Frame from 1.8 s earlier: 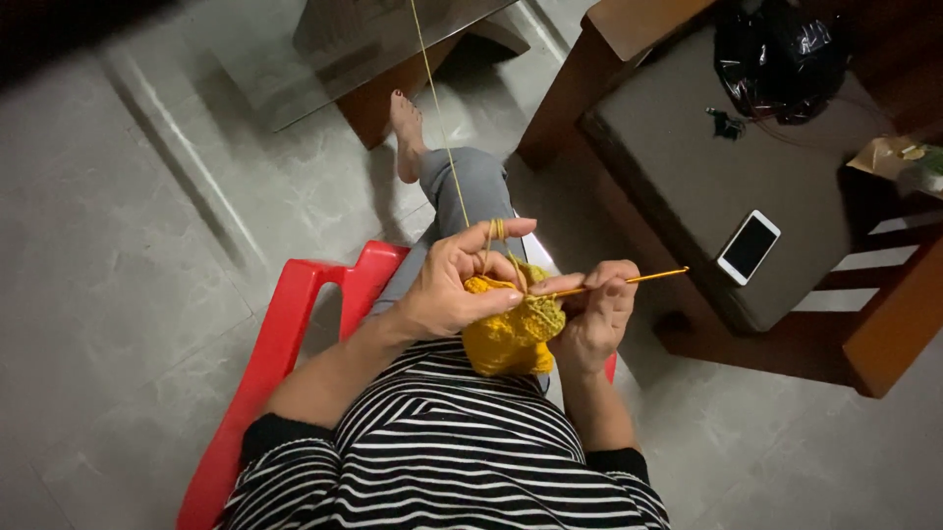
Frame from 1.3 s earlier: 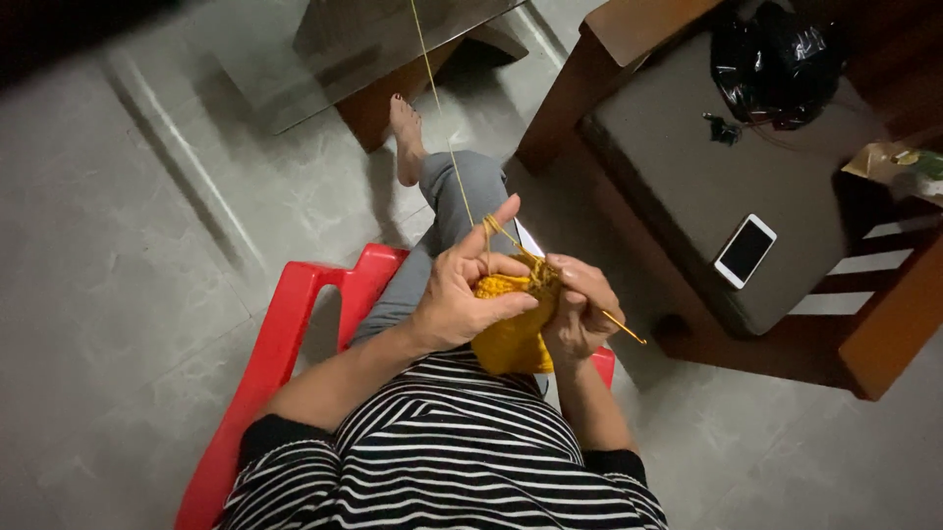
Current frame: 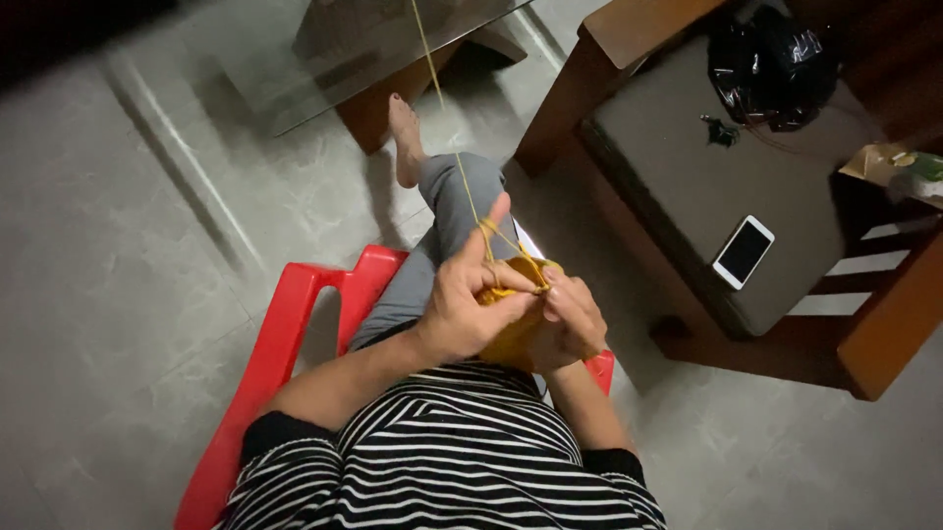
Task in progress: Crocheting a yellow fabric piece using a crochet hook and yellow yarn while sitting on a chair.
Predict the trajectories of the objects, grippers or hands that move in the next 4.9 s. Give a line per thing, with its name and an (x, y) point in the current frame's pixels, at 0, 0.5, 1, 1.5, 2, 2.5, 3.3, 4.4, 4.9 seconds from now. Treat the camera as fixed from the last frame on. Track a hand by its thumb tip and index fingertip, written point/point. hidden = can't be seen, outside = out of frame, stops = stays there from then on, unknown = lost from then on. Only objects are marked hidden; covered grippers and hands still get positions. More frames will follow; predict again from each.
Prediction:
yellow crocheted fabric piece: (511, 324) (511, 333) (511, 329) (512, 331) (512, 331) (513, 331) (511, 334) (513, 278) (467, 236)
gold crochet hook: (572, 319) (567, 287) (603, 288) (610, 295) (610, 297) (609, 302) (584, 296) (472, 226) (428, 198)
left hand: (529, 303)/(509, 205) (527, 308)/(501, 201) (525, 297)/(516, 207) (521, 292)/(524, 223) (518, 279)/(520, 223) (523, 286)/(525, 231) (528, 299)/(527, 222) (462, 205)/(461, 212) (429, 184)/(429, 193)
right hand: (544, 317)/(547, 296) (579, 285)/(554, 274) (618, 287)/(585, 282) (627, 296)/(594, 292) (629, 297)/(599, 297) (622, 307)/(592, 296) (591, 297)/(567, 286) (572, 285)/(562, 230) (451, 270)/(471, 225)

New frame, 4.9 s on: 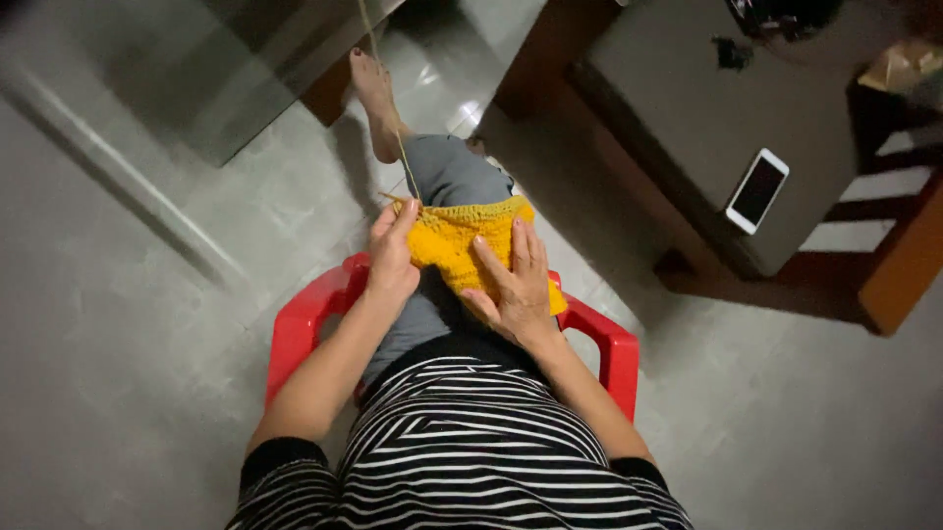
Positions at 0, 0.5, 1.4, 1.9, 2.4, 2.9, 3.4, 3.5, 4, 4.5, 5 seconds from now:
yellow crocheted fabric piece: (471, 250) (519, 281) (496, 329) (498, 328) (499, 329) (487, 340) (487, 326) stops
gold crochet hook: (420, 211) (458, 262) (522, 286) (528, 305) (543, 299) (542, 287) (553, 284) (560, 294) (556, 284) (525, 305) (528, 306)
left hand: (418, 197)/(419, 202) (438, 242)/(442, 244) (494, 311)/(446, 221) (496, 316)/(451, 230) (507, 345)/(487, 233) (482, 335)/(477, 241) (480, 314)/(477, 242) (479, 312)/(477, 248) (486, 321)/(486, 246) (473, 306)/(481, 255) (480, 304)/(480, 260)
right hand: (461, 292)/(476, 242) (447, 307)/(484, 227) (516, 286)/(521, 279) (515, 300)/(505, 295) (556, 294)/(544, 290) (565, 273)/(550, 270) (567, 274)/(547, 274) (559, 285)/(546, 283) (574, 270)/(552, 273) (529, 326)/(515, 316) (532, 329)/(529, 330)

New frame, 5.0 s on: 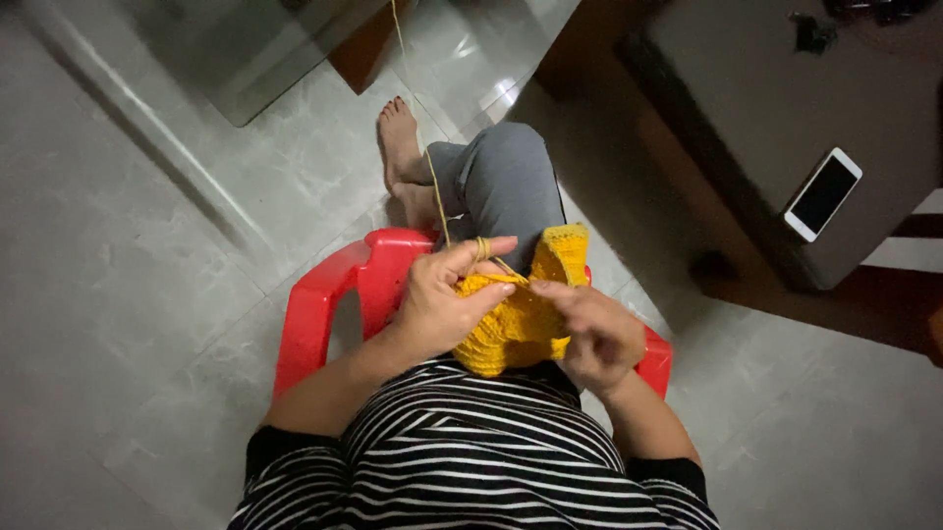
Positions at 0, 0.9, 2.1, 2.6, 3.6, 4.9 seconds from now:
yellow crocheted fabric piece: (519, 319) (524, 325) (537, 341) (530, 340) (535, 337) (534, 346)
gold crochet hook: (564, 296) (581, 328) (597, 319) (581, 322) (616, 301) (573, 325)
left hand: (510, 288)/(515, 240) (521, 301)/(522, 236) (537, 335)/(506, 215) (531, 331)/(509, 222) (528, 327)/(539, 254) (528, 304)/(505, 210)
right hand: (566, 322)/(562, 323) (590, 353)/(559, 310) (612, 324)/(580, 314) (577, 331)/(559, 312) (637, 299)/(608, 294) (545, 319)/(538, 301)

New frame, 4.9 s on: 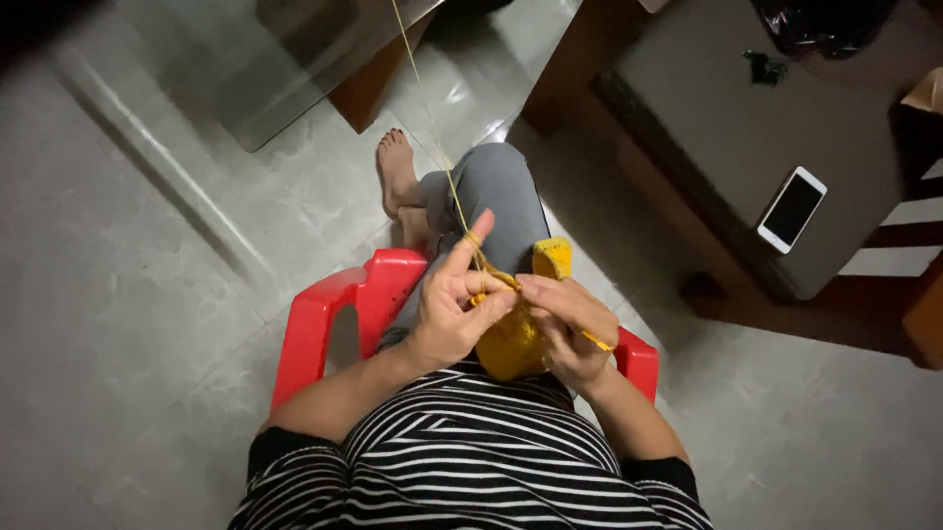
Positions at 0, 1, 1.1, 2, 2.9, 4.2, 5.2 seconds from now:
gold crochet hook: (551, 311) (583, 296) (590, 299) (609, 297) (607, 304) (606, 309) (589, 278)
left hand: (509, 292)/(486, 209) (515, 294)/(482, 192) (509, 292)/(480, 191) (519, 332)/(511, 213) (504, 338)/(519, 223) (493, 333)/(528, 234) (516, 301)/(507, 214)
right hand: (525, 306)/(518, 290) (585, 307)/(557, 283) (596, 308)/(569, 289) (621, 301)/(589, 293) (615, 313)/(585, 301) (622, 320)/(594, 311) (611, 286)/(578, 274)

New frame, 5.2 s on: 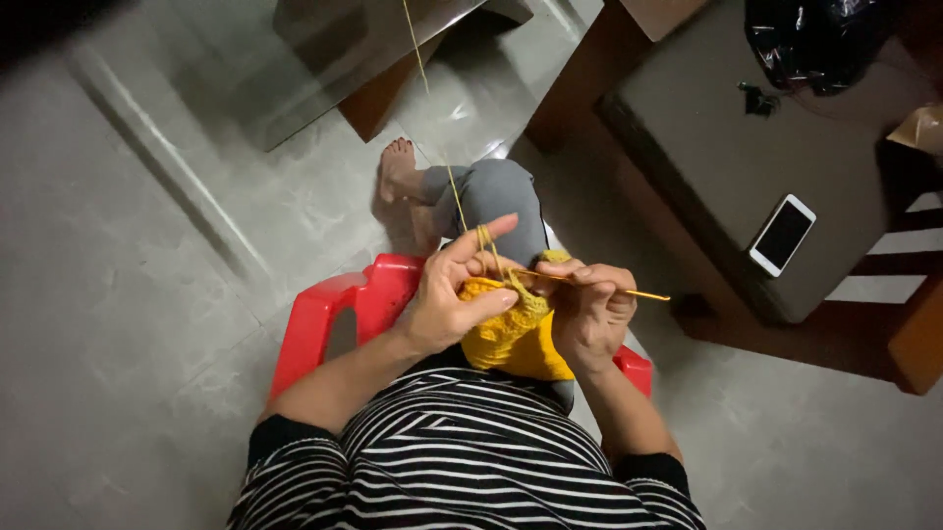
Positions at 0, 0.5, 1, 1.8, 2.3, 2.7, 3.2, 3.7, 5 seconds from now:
yellow crocheted fabric piece: (517, 331) (521, 335) (523, 326) (517, 327) (521, 335) (529, 322) (527, 331) (535, 326) (705, 358)
gold crochet hook: (591, 284) (579, 300) (603, 271) (571, 285) (550, 299) (592, 285) (574, 300) (600, 285) hidden
left hand: (520, 303)/(515, 219) (527, 313)/(517, 234) (517, 295)/(516, 237) (529, 306)/(525, 241) (535, 306)/(539, 253) (520, 299)/(520, 230) (528, 316)/(520, 221) (483, 264)/(486, 245) outside/(420, 1)
right hand: (613, 293)/(581, 281) (584, 306)/(558, 291) (625, 269)/(597, 264) (580, 288)/(553, 281) (532, 299)/(536, 292) (606, 285)/(580, 275) (561, 310)/(553, 288) (601, 279)/(579, 275) (842, 311)/(846, 329)

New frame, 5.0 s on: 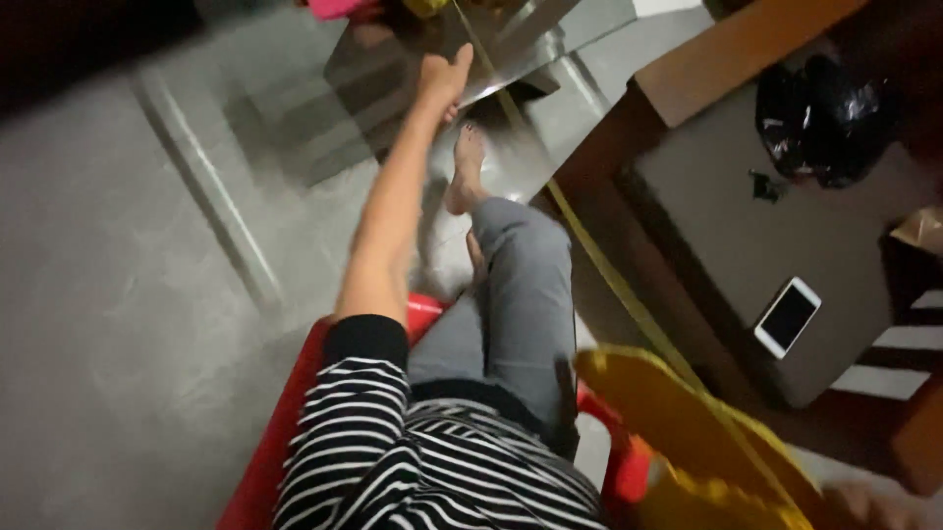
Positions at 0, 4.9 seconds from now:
ball of yellow yarn: (426, 6) outside
left hand: (467, 44)/(454, 80) (385, 10)/(344, 1)

